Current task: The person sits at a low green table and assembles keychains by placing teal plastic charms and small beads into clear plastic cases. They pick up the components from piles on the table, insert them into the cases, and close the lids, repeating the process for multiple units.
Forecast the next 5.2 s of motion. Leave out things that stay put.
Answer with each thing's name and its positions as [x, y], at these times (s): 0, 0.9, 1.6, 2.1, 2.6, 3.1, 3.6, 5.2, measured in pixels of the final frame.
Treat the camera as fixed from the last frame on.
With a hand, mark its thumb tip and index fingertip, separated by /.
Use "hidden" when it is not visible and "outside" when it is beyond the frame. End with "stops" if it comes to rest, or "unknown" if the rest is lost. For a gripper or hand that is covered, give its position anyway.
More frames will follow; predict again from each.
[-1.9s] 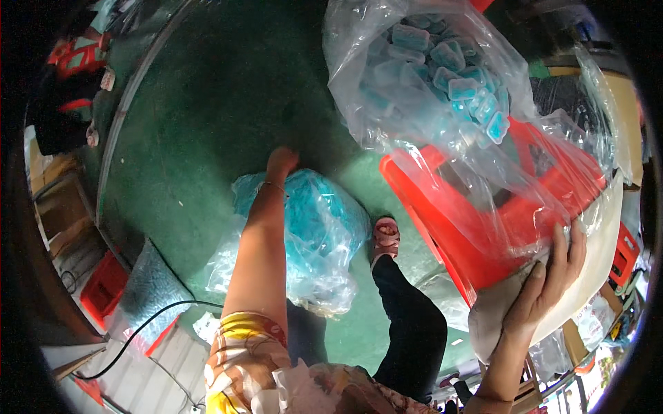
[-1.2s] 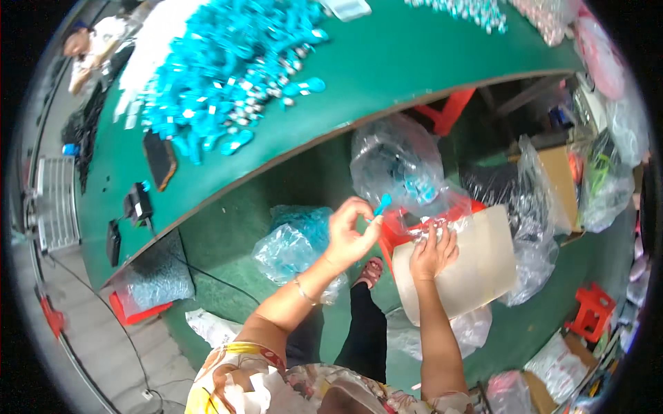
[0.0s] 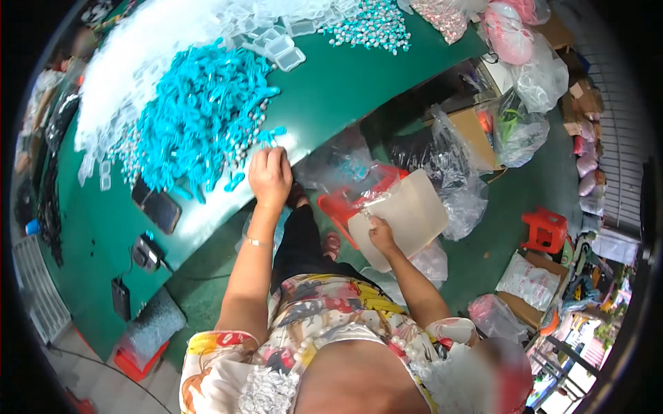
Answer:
large clear plastic bag of filled cases: [340, 168] [340, 168] [340, 168] [340, 168] [340, 168] [334, 157] [342, 156] [333, 151]
left hand: [282, 154]/[281, 150] [302, 180]/[301, 172] [298, 166]/[295, 159] [297, 165]/[294, 153] [267, 170]/[267, 154] [317, 181]/[309, 172] [325, 169]/[318, 174] [331, 188]/[331, 183]
right hand: [371, 230]/[369, 218] [381, 91]/[379, 85] [383, 86]/[381, 82] [377, 91]/[374, 87] [365, 97]/[362, 97] [350, 174]/[342, 166] [355, 110]/[352, 99] [345, 189]/[333, 171]

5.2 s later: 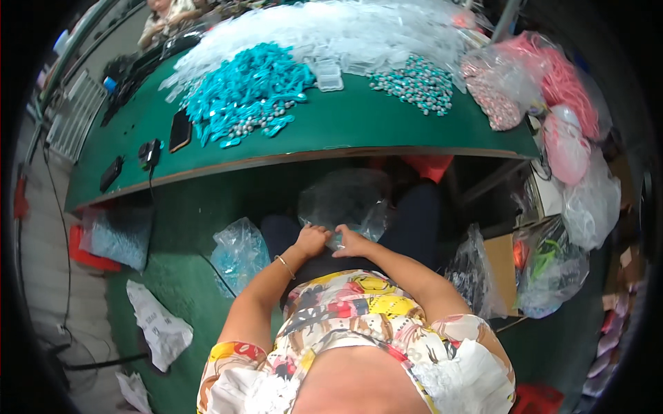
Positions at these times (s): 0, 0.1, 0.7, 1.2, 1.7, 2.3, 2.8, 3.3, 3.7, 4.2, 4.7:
large clear plastic bag of filled cases: [345, 207] [347, 207] [346, 206] [345, 210] [353, 210] [351, 223] [339, 200] stops
clear hinged plastic case: [328, 78] [328, 78] [328, 78] [328, 78] [328, 78] [328, 78] [328, 78] [332, 77] [348, 107] [349, 124] [354, 127]
left hand: [323, 241]/[327, 237] [322, 241]/[326, 239] [309, 244]/[309, 243] [301, 256]/[301, 253] [316, 246]/[318, 243] [324, 215]/[317, 200] [323, 207]/[326, 196] [278, 137]/[274, 129] [266, 143]/[264, 133] [270, 136]/[273, 131] [271, 133]/[272, 125]
right hand: [337, 251]/[336, 229] [338, 253]/[336, 230] [328, 256]/[323, 253] [320, 274]/[316, 272] [328, 269]/[325, 270] [373, 198]/[380, 194] [358, 210]/[353, 206] [340, 93]/[338, 89] [358, 124]/[356, 120] [358, 138]/[356, 134] [386, 93]/[385, 89]

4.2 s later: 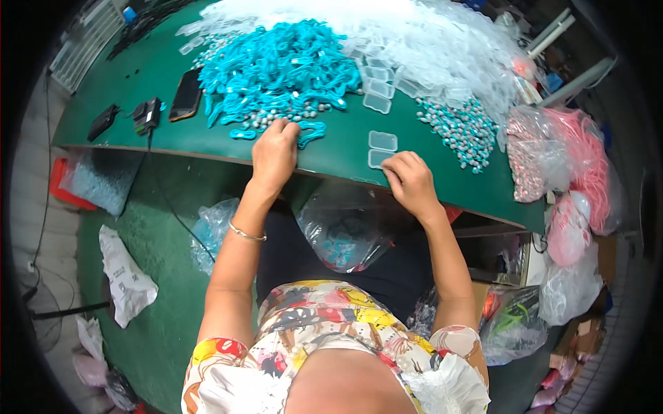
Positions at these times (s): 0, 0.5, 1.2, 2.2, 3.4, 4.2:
clear hinged plastic case: [382, 150] [385, 152] [385, 152] [383, 151] [381, 147] [372, 160]
left hand: [292, 136]/[297, 131] [294, 134]/[299, 125] [375, 158]/[376, 150] [377, 163]/[378, 158] [373, 169]/[374, 148] [359, 175]/[361, 155]
right hand: [387, 171]/[388, 166] [428, 123]/[428, 118] [448, 120]/[456, 107] [427, 155]/[430, 144] [404, 153]/[402, 150] [328, 134]/[323, 127]

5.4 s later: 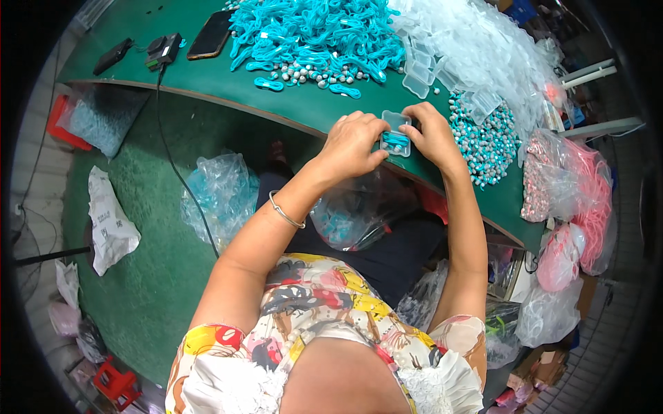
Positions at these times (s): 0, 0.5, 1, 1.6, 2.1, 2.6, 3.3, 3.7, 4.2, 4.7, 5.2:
clear hinged plastic case: [396, 132] [396, 138] [391, 145] [387, 155] [394, 142] [392, 149] [392, 147] [391, 137] [371, 203] hidden hidden
clear hinged plastic case: hidden hidden hidden hidden hidden hidden [422, 158] [422, 158] [421, 151] [412, 155] [403, 160]
left hand: [382, 152]/[385, 129] [382, 154]/[384, 134] [376, 157]/[379, 134] [380, 158]/[375, 149] [386, 145]/[376, 134] [387, 155]/[379, 143] [384, 154]/[378, 141] [382, 143]/[375, 133] [367, 203]/[359, 196] [358, 207]/[357, 199] [324, 88]/[327, 80]
right hand: [402, 126]/[407, 113] [407, 131]/[414, 127] [395, 162]/[403, 146] [388, 160]/[392, 151] [502, 56]/[516, 54] [474, 58]/[474, 50] [453, 20]/[466, 14] [443, 36]/[447, 34] [418, 170]/[426, 156] [396, 171]/[411, 167] [404, 183]/[411, 181]

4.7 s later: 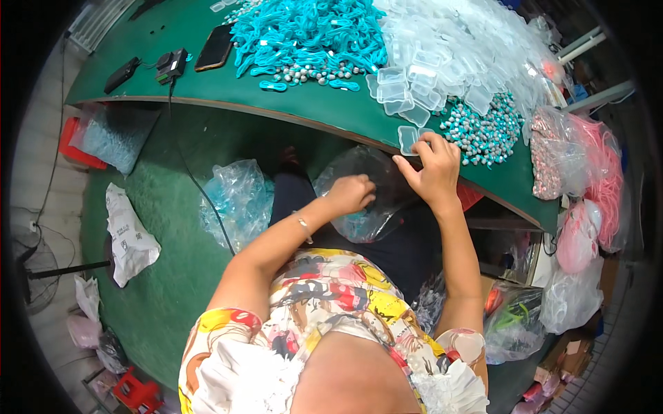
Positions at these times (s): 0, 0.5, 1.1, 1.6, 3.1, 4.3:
teal cord bundle: [345, 85] [345, 85] [345, 85] [345, 85] [378, 76] [406, 145]
left hand: [371, 199]/[370, 192] [326, 85]/[328, 78] [329, 101]/[329, 96] [359, 119]/[360, 110] [403, 159]/[403, 136] [399, 157]/[403, 116]
right hand: [403, 157]/[416, 152] [411, 167]/[417, 165] [426, 138]/[428, 133] [437, 113]/[437, 108] [390, 87]/[391, 77] [422, 132]/[429, 120]

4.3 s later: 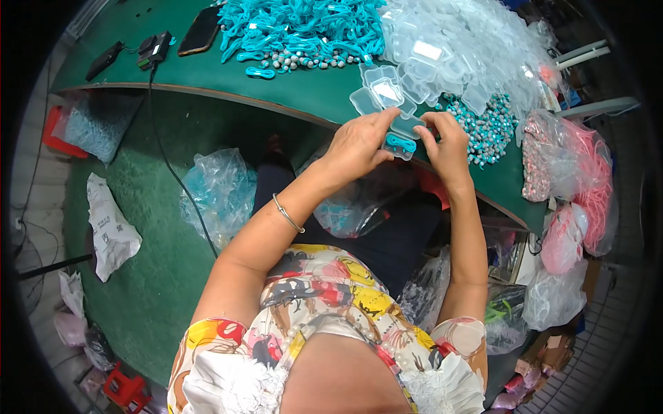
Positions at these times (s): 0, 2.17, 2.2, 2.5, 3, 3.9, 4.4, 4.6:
teal cord bundle: [260, 72] [260, 72] [260, 72] [260, 72] [260, 72] [260, 72] [258, 75] [288, 83]
small teal and gray bead: hidden [306, 64] [306, 64] [327, 78] [398, 133] hidden hidden hidden
left hand: [390, 154]/[399, 112] [310, 65]/[309, 58] [311, 66]/[310, 59] [325, 78]/[328, 73] [393, 132]/[397, 125] [400, 138]/[402, 129] [408, 145]/[407, 123] [412, 141]/[411, 129]
right hand: [416, 129]/[424, 118] [426, 145]/[428, 137] [429, 145]/[431, 137] [458, 140]/[458, 135] [441, 109]/[443, 103] [394, 93]/[394, 87] [273, 75]/[269, 69] [304, 67]/[297, 59]

